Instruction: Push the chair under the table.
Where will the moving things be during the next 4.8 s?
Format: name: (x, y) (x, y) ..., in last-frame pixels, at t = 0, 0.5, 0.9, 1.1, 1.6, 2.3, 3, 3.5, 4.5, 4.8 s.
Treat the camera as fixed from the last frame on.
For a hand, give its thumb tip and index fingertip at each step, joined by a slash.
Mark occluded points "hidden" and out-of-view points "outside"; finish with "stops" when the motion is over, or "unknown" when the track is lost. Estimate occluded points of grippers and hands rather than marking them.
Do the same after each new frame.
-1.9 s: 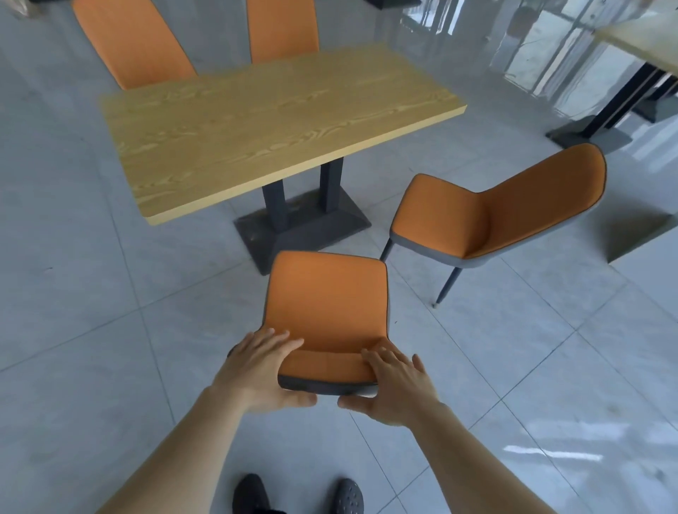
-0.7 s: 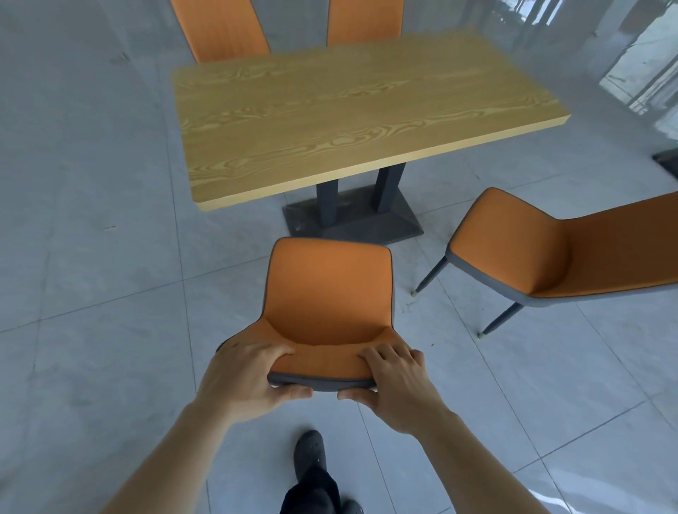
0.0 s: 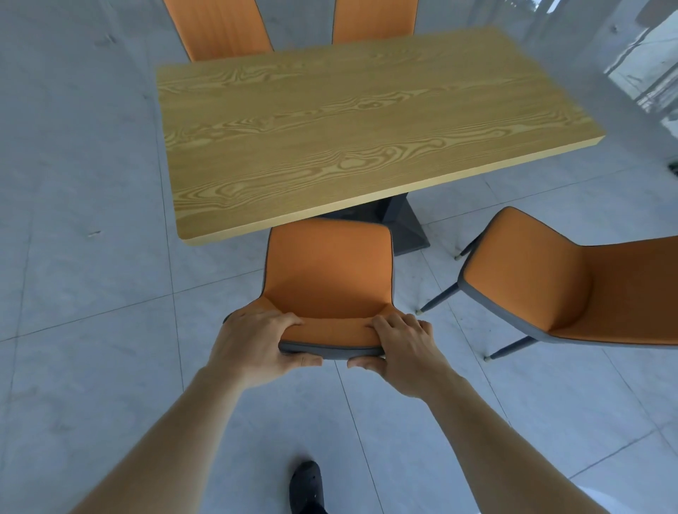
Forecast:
orange chair: (328, 297) (329, 280) stops
orange chair: (572, 286) (572, 286) (572, 286) (572, 286) (572, 286) (572, 286) (572, 286) (572, 286) (589, 263) (587, 253)
left hand: (326, 357)/(306, 315) (329, 322)/(308, 289) (334, 327)/(311, 284) (393, 327)/(359, 270) outside outside outside outside outside outside
right hand: (348, 359)/(371, 329) (348, 325)/(369, 302) (352, 329)/(375, 293) (415, 328)/(437, 287) outside outside outside outside outside outside

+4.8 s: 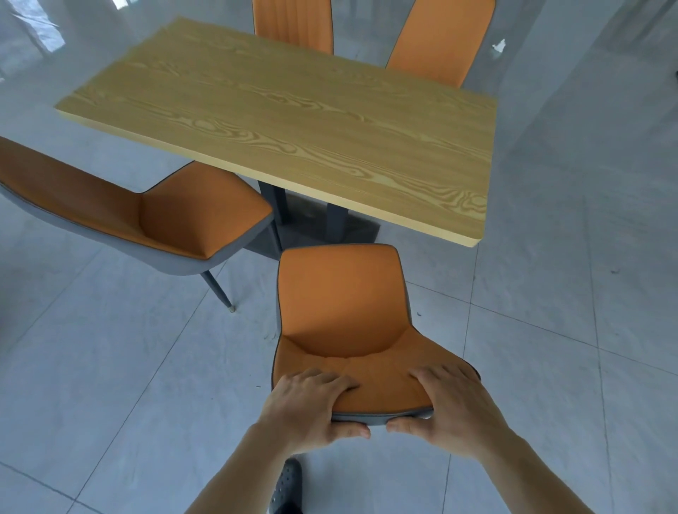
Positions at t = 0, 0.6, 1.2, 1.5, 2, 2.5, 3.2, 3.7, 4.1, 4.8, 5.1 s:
orange chair: (350, 334) (346, 286) (361, 276) stops
left hand: (374, 431)/(358, 379) (343, 339)/(341, 304) (381, 309)/(367, 287) (517, 265)/(486, 229) outside outside outside outside outside outside outside
right hand: (389, 427)/(408, 365) (354, 342)/(386, 310) (387, 323)/(417, 296) (534, 276)/(557, 251) outside outside outside outside outside outside outside

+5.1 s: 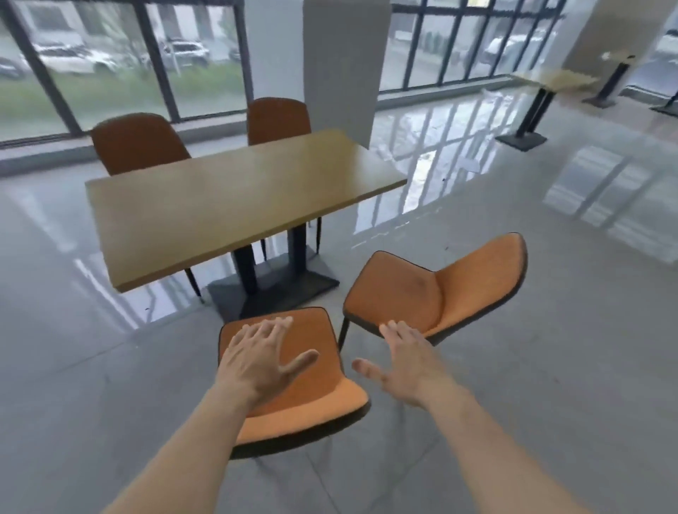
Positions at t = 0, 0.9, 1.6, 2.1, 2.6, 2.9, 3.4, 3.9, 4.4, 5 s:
orange chair: (297, 387) (278, 400) (240, 335) (236, 325) (213, 346) stops
left hand: (318, 351)/(291, 312) (310, 457)/(275, 449) (249, 345)/(226, 344) (237, 322)/(216, 324) (274, 303)/(249, 288) (384, 264)/(355, 244) (578, 242)/(542, 219) (557, 219)/(522, 206) (524, 234)/(483, 228) (520, 269)/(480, 274)
right hand: (351, 359)/(383, 318) (315, 452)/(322, 413) (258, 348)/(268, 324) (247, 326)/(257, 308) (282, 305)/(297, 277) (399, 270)/(409, 245) (590, 247)/(601, 233) (569, 224)/(574, 211) (525, 236)/(511, 219) (514, 268)/(488, 249)

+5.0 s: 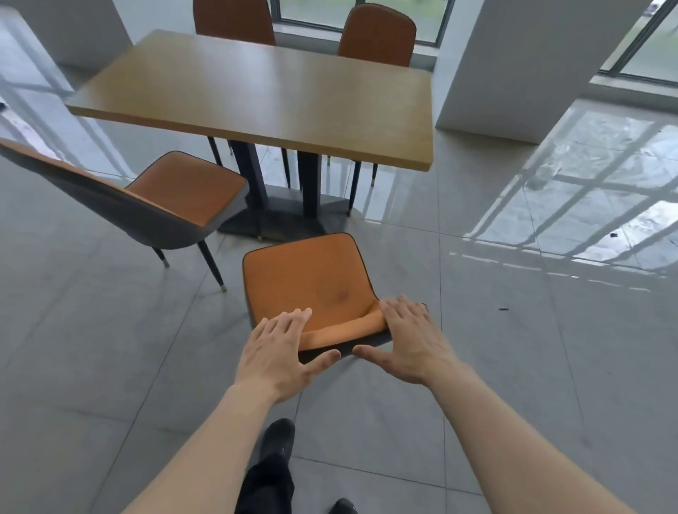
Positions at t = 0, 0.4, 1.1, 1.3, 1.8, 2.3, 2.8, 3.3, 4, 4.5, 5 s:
orange chair: (154, 203) (154, 203) (154, 203) (154, 203) (154, 203) (154, 203) (154, 203) (154, 203) (154, 203) (154, 203) (158, 173)
orange chair: (316, 299) (324, 291) (329, 245) (327, 227) (322, 206) (320, 212) (320, 218) stops
left hand: (338, 350)/(309, 306) (347, 349)/(324, 326) (327, 258)/(313, 244) (320, 228)/(310, 219) (303, 194)/(299, 190) (284, 196)/(287, 189) (281, 195)/(279, 191) (281, 195)/(279, 193) (251, 161)/(256, 148) (25, 102)/(55, 89) outside/(28, 110)
right hand: (353, 345)/(382, 295) (362, 348)/(385, 308) (337, 256)/(371, 246) (330, 228)/(366, 222) (312, 194)/(350, 198) (294, 199)/(338, 213) (289, 201)/(334, 221) (290, 201)/(335, 218) (269, 157)/(314, 165) (40, 109)/(119, 114) (10, 125)/(71, 127)

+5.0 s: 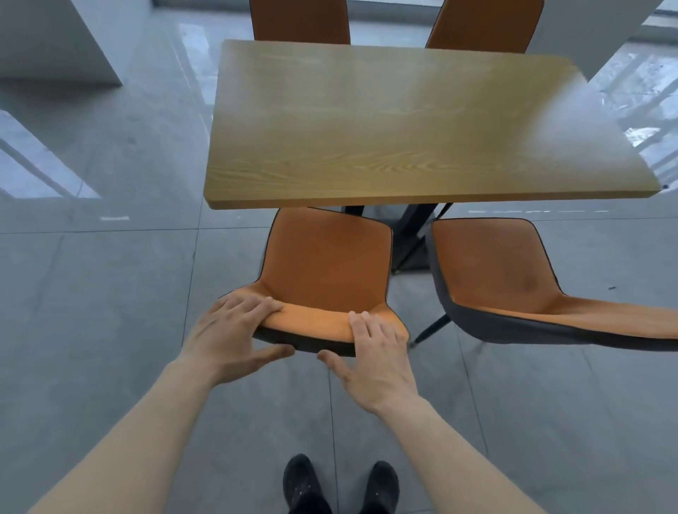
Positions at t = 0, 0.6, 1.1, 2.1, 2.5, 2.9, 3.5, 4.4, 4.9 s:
orange chair: (320, 286) (337, 294) (351, 301) (355, 304) (356, 303) (371, 290) stops
left hand: (294, 348)/(282, 303) (338, 365)/(312, 332) (368, 378)/(338, 345) (370, 379)/(337, 345) (370, 381)/(337, 341) (372, 371)/(333, 320) (122, 321)/(93, 271) outside outside
right hand: (320, 348)/(352, 310) (367, 361)/(382, 324) (396, 369)/(406, 328) (398, 371)/(407, 331) (397, 374)/(407, 330) (413, 372)/(421, 315) (189, 310)/(226, 240) outside outside

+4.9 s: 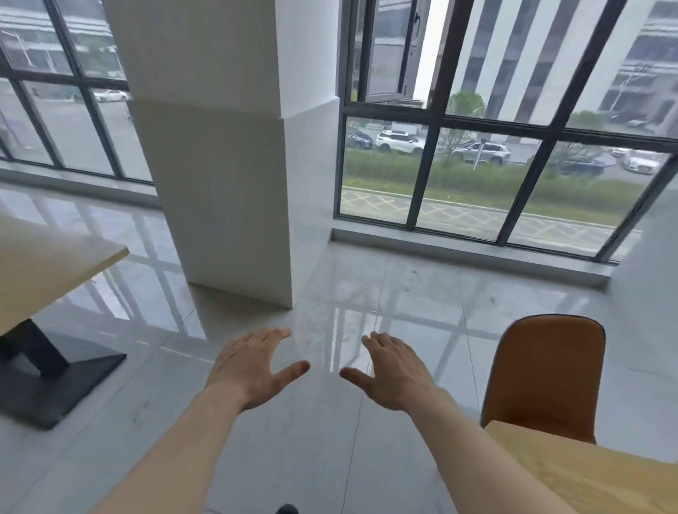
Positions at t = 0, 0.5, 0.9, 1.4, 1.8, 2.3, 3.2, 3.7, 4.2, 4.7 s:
orange chair: (546, 379) (546, 379) (546, 379) (546, 379) (546, 379) (546, 379) (572, 385) (575, 369) stops
left hand: (307, 358)/(289, 326) (363, 239)/(358, 227) (418, 208)/(414, 201) (522, 205)/(526, 203) (594, 224)/(613, 234) (589, 292)/(621, 312) (571, 309)/(579, 340) (589, 300)/(595, 331) (585, 304)/(594, 331) (588, 305)/(597, 332)
right hand: (343, 367)/(365, 332) (381, 242)/(401, 236) (433, 213)/(450, 212) (542, 216)/(567, 223) (608, 249)/(643, 267) (582, 302)/(590, 342) (561, 307)/(544, 341) (576, 300)/(556, 325) (572, 305)/(554, 328) (573, 306)/(555, 328)

